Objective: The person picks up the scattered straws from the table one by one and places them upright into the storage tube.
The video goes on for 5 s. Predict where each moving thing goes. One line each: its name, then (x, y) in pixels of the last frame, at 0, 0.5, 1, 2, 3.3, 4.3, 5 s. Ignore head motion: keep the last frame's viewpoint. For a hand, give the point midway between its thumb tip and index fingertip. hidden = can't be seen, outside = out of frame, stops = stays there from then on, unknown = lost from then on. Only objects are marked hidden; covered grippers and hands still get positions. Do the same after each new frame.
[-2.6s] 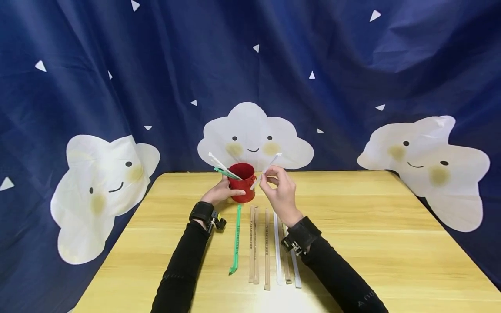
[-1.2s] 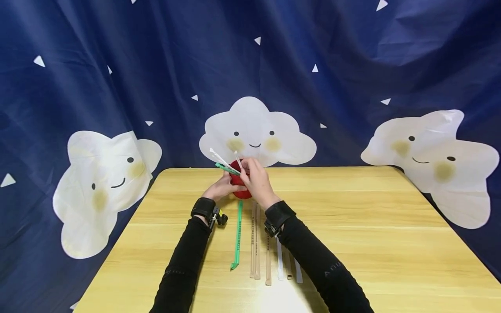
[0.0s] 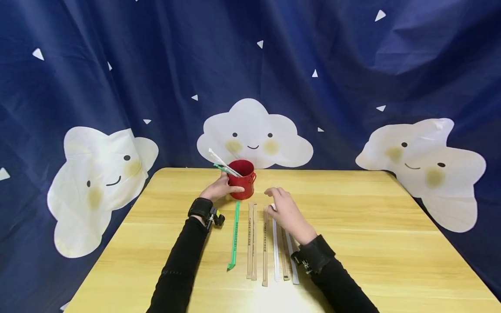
white paper-wrapped straw: (290, 244) (290, 244) (294, 242) (300, 239) (306, 192) (300, 191) (274, 166)
right hand: (267, 200) (288, 227) (291, 238) (295, 234) (305, 194) (300, 194) (273, 171)

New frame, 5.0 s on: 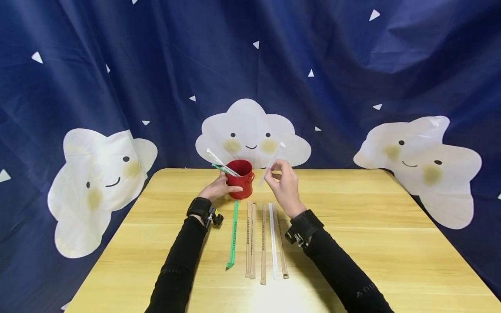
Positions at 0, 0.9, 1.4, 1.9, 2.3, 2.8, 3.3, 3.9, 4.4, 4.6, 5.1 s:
white paper-wrapped straw: (271, 165) (241, 165) (231, 171) (229, 169) (229, 169) (229, 169) (229, 169) (229, 169) hidden hidden hidden
right hand: (270, 170) (242, 165) (238, 168) (243, 171) (260, 184) (281, 221) (283, 236) (285, 240) (284, 235) stops

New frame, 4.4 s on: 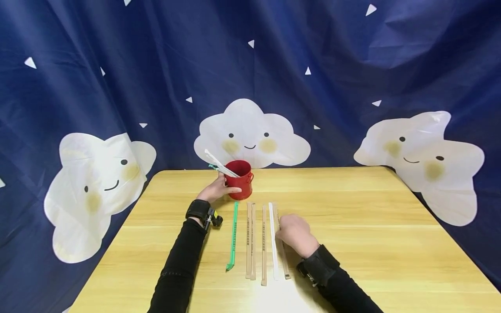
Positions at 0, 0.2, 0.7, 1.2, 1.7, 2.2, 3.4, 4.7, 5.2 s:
brown paper-wrapped straw: (282, 241) (282, 241) (283, 239) (283, 236) (282, 218) (281, 201) (275, 195) (245, 163) (240, 166)
right hand: (283, 235) (280, 235) (283, 234) (282, 233) (283, 212) (283, 202) (277, 196) (247, 160) (241, 165)

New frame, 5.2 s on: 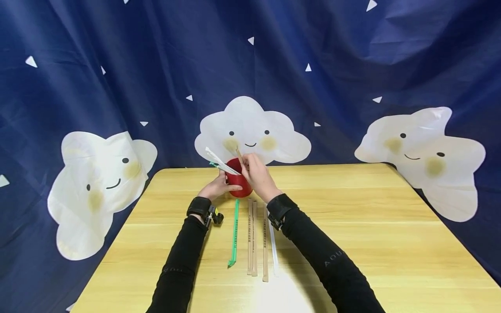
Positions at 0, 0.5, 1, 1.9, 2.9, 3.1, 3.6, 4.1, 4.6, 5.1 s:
brown paper-wrapped straw: (241, 163) (232, 170) stops
white paper-wrapped straw: (273, 239) (273, 239) (273, 239) (272, 238) (279, 235) (280, 234) (280, 232) (278, 220) (277, 210) (276, 198)
right hand: (242, 163) (243, 168) (249, 177) (270, 228) (277, 229) (278, 227) (279, 226) (276, 212) (276, 203) (276, 196)

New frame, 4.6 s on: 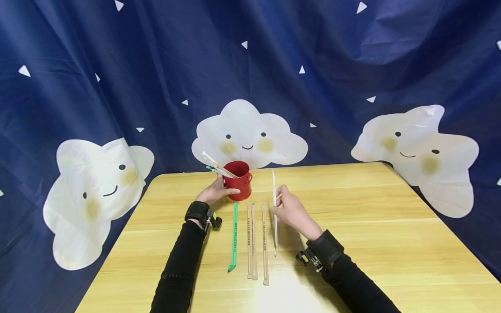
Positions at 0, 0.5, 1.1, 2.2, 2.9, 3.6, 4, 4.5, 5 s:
white paper-wrapped straw: (275, 211) (273, 200) (272, 195) (264, 172) (244, 168) (238, 167) (234, 166) (227, 169) (225, 169)
right hand: (274, 204) (273, 198) (272, 194) (262, 172) (245, 163) (235, 167) (234, 164) (236, 164) (250, 173)

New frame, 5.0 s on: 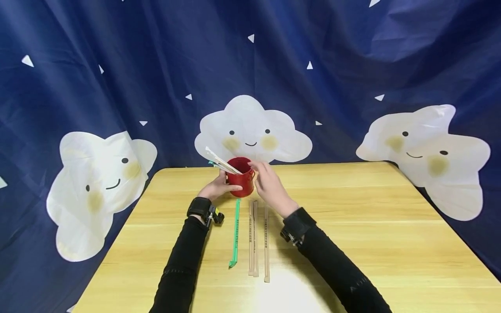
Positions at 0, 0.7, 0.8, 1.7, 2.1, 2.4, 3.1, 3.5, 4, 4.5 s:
brown paper-wrapped straw: (266, 241) (266, 241) (266, 241) (273, 240) (276, 240) (276, 239) (276, 239) (276, 239) (274, 240) (266, 220)
right hand: (254, 171) (269, 219) (269, 221) (270, 229) (272, 229) (272, 229) (272, 230) (272, 229) (270, 229) (265, 209)

